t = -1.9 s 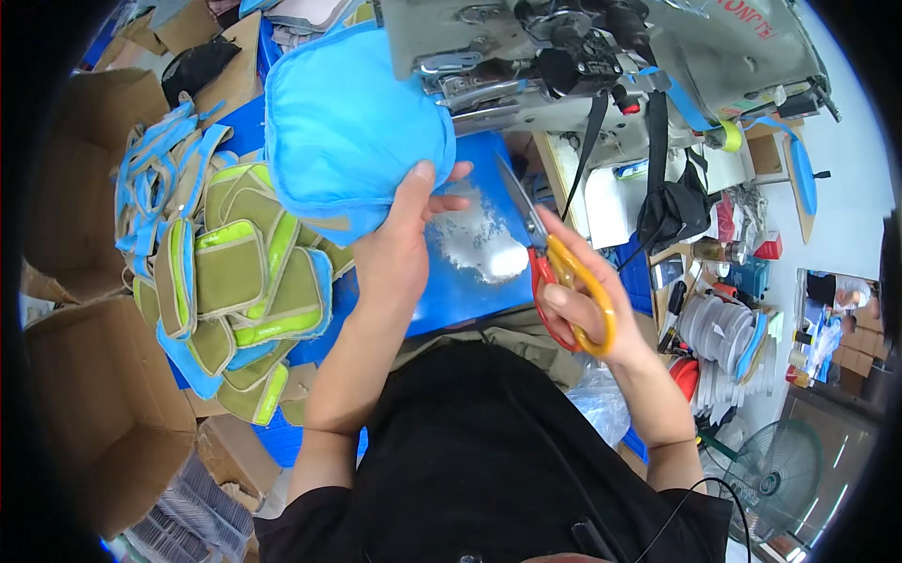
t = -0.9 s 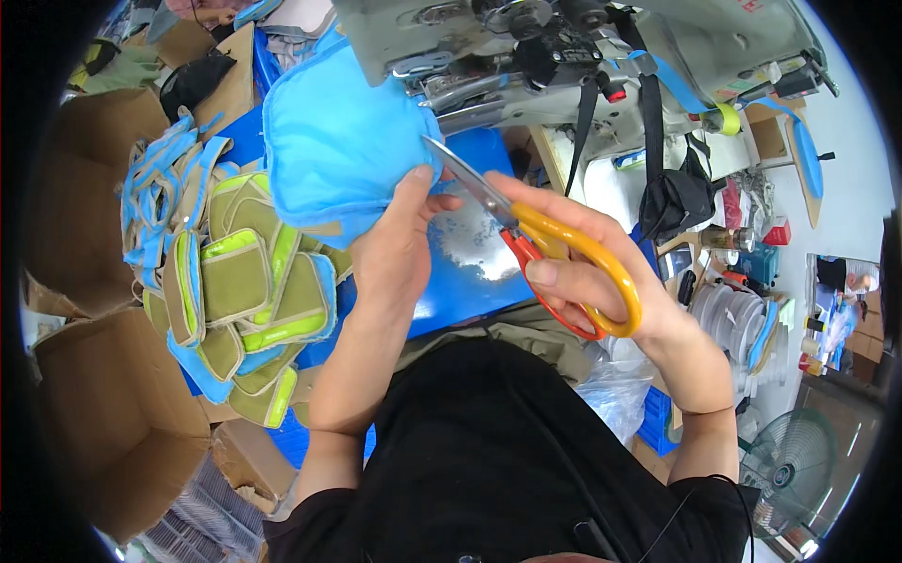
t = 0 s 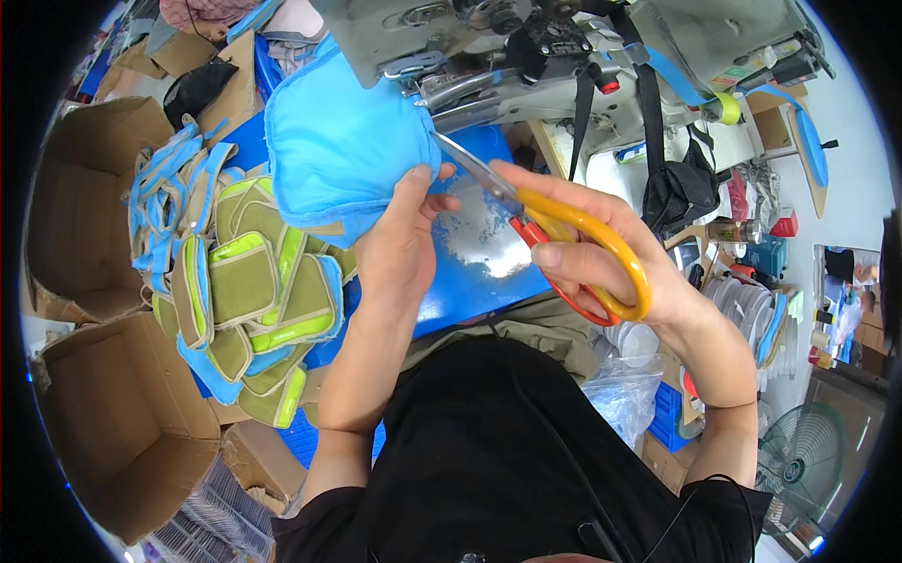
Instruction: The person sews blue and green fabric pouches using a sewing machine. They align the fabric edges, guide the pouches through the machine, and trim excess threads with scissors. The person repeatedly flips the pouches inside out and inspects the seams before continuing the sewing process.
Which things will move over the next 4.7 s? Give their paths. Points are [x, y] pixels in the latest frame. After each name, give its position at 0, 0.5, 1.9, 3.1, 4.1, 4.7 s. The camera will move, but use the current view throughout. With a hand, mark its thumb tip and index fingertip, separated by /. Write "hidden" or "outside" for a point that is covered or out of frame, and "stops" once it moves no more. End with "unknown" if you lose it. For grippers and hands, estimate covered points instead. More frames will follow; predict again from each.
red and yellow scissors: [552, 235] [554, 237] [484, 261] stops
blue fabric pouch: [351, 141] [353, 144] [381, 173] [377, 167] [329, 143] [318, 126]
left hand: [422, 171]/[410, 144] [420, 169]/[413, 139] [390, 141]/[424, 118] [382, 147]/[400, 135] [283, 180]/[241, 126] [282, 168]/[229, 112]
right hand: [536, 258]/[503, 180] [532, 272]/[491, 194] [424, 164]/[426, 149] [424, 145]/[419, 151] [421, 133]/[422, 144] [412, 122]/[415, 135]

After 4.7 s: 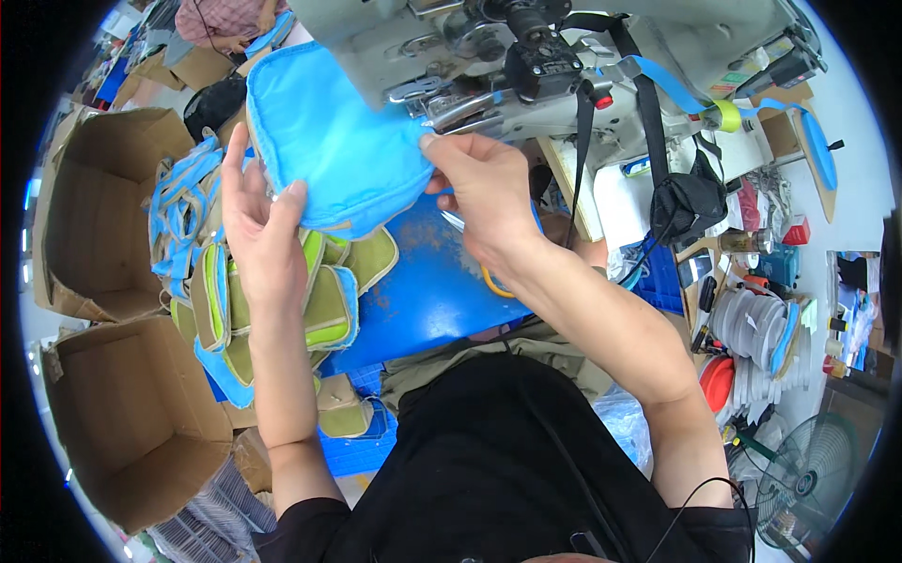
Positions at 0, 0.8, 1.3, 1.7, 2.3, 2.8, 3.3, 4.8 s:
red and yellow scissors: [490, 273] [490, 273] [490, 273] [490, 273] [490, 273] [504, 266] [490, 272] [512, 232]
blue fabric pouch: [335, 144] [321, 127] [314, 125] [316, 133] [287, 230] [316, 245] [337, 248] [398, 276]
left hand: [302, 182]/[251, 128] [299, 171]/[243, 113] [318, 184]/[254, 136] [337, 184]/[324, 146] [336, 300]/[317, 281] [326, 307]/[319, 274] [296, 290]/[308, 258] [426, 357]/[408, 331]
right hand: [423, 141]/[426, 153] [416, 139]/[420, 152] [440, 152]/[440, 156] unknown

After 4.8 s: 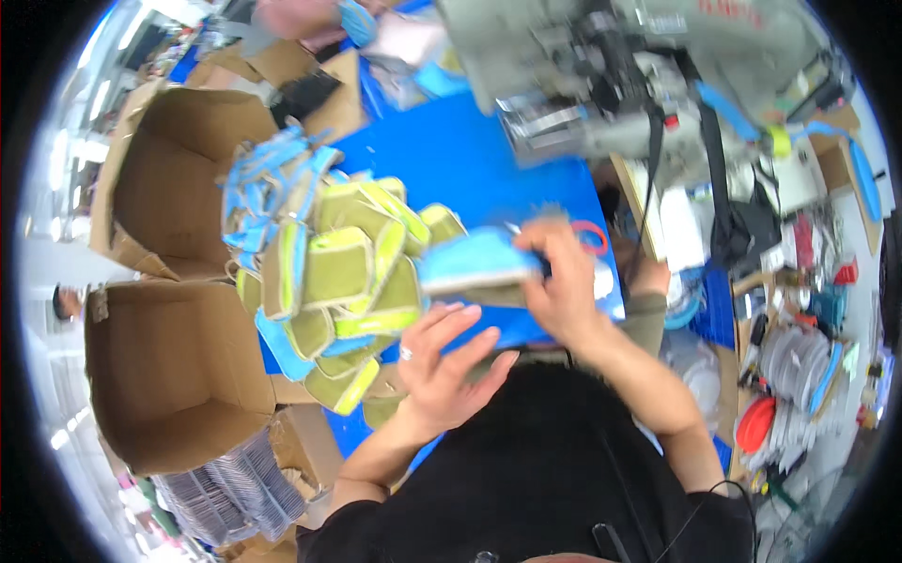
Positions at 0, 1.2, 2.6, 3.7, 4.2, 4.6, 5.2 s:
red and yellow scissors: [586, 238] [586, 238] [562, 262] [654, 239] [648, 217] [638, 234] [595, 236]
blue fabric pouch: [479, 267] [506, 348] hidden hidden hidden hidden hidden
left hand: [495, 345]/[486, 315] [451, 309]/[494, 313] [521, 138]/[496, 109] [484, 121]/[486, 113] [517, 147]/[492, 131] [522, 139]/[515, 140] [517, 140]/[507, 136]
right hand: [529, 273]/[523, 243] [522, 301]/[540, 323] [566, 303]/[574, 259] [672, 230]/[621, 190] [666, 201]/[612, 172] [658, 221]/[604, 185] [598, 237]/[572, 189]

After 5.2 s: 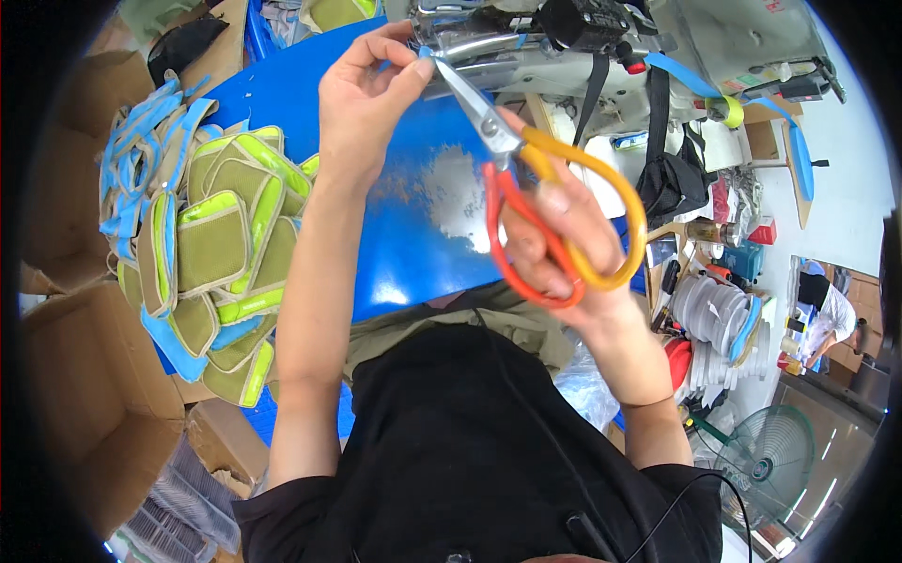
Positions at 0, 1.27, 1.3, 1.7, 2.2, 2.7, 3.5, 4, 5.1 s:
red and yellow scissors: [538, 190] [480, 226] [480, 225] [468, 209] [447, 195] [472, 210] stops
blue and beige zipper loop: hidden hidden hidden hidden [69, 179] [297, 249] [481, 348] [431, 261] [368, 200]
left hand: [424, 67]/[411, 62] [357, 128]/[347, 116] [328, 150]/[319, 137] [161, 183]/[157, 175] [61, 183]/[62, 163] [289, 263]/[238, 176] [371, 242]/[404, 228] [336, 272]/[353, 240] [284, 176]/[355, 132]
right hand: [538, 190]/[496, 127] [458, 253]/[481, 196] [461, 249]/[479, 200] [478, 238]/[475, 207] [436, 236]/[430, 208] [350, 319]/[330, 245] [509, 255]/[457, 225] [544, 207]/[521, 187] [399, 288]/[397, 263]

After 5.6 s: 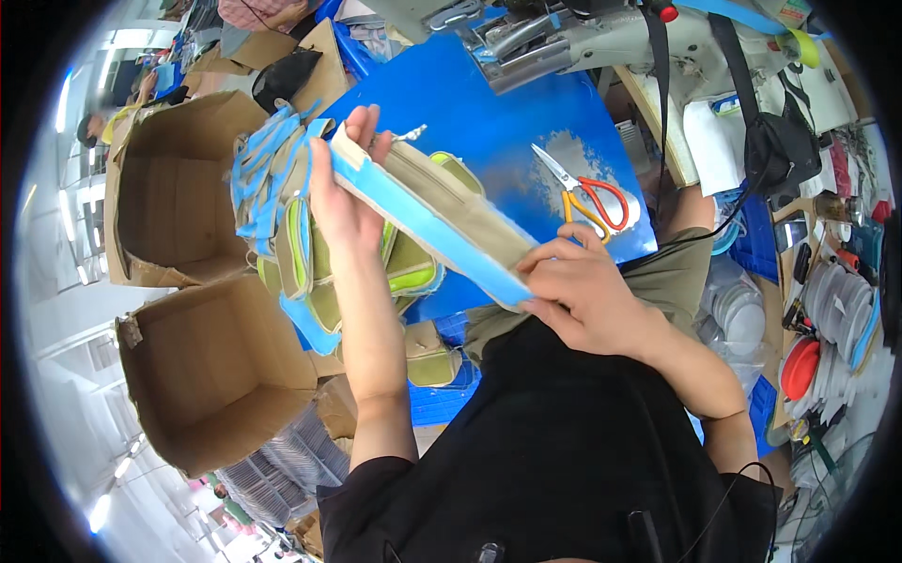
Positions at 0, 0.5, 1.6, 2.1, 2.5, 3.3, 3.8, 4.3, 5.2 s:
blue and beige zipper loop: [430, 218] [441, 207] [495, 209] [480, 209] [478, 211] [468, 203] [481, 207] [507, 251] [413, 275]
green mesh panel with blue backing: [296, 248] [296, 248] [296, 248] [296, 248] [296, 248] [296, 248] [296, 248] [296, 248] [362, 203]
left hand: [318, 141]/[362, 114] [309, 148]/[342, 122] [429, 168]/[450, 126] [405, 176]/[426, 128] [395, 182]/[419, 129] [496, 219]/[455, 140] [517, 243]/[470, 174] [313, 277]/[295, 276] [321, 244]/[316, 235]
right hand: [524, 301]/[526, 291] [552, 290]/[561, 276] [522, 238]/[524, 194] [514, 236]/[531, 227] [513, 226]/[524, 224] [519, 228]/[526, 219] [519, 222]/[520, 223] [552, 265]/[546, 261] [473, 282]/[456, 271]

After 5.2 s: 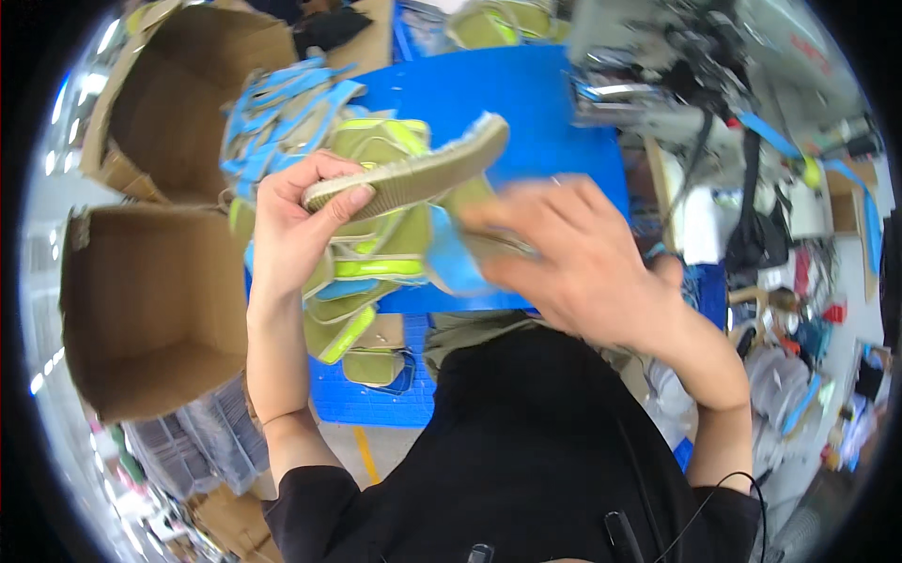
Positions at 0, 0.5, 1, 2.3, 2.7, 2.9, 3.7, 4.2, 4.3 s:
blue and beige zipper loop: [465, 256] [518, 250] [540, 252] [533, 260] [532, 272] [535, 287] [532, 168] [520, 142] [523, 138]
green mesh panel with blue backing: [411, 172] [494, 167] [549, 194] [537, 219] [535, 230] [541, 239] [576, 236] [547, 200] [546, 196]
left hand: [364, 196]/[359, 184] [493, 209]/[512, 203] [521, 214]/[509, 203] [498, 217]/[478, 213] [498, 231]/[475, 228] [505, 236]/[481, 235] [547, 103]/[538, 75] [514, 46]/[521, 28] [509, 38]/[518, 21]
right hand: [523, 278]/[513, 264] [547, 252]/[556, 244] [587, 250]/[593, 242] [577, 252]/[602, 258] [576, 264]/[602, 275] [583, 273]/[600, 280] [582, 169]/[558, 155] [592, 122]/[574, 114] [587, 119]/[573, 114]

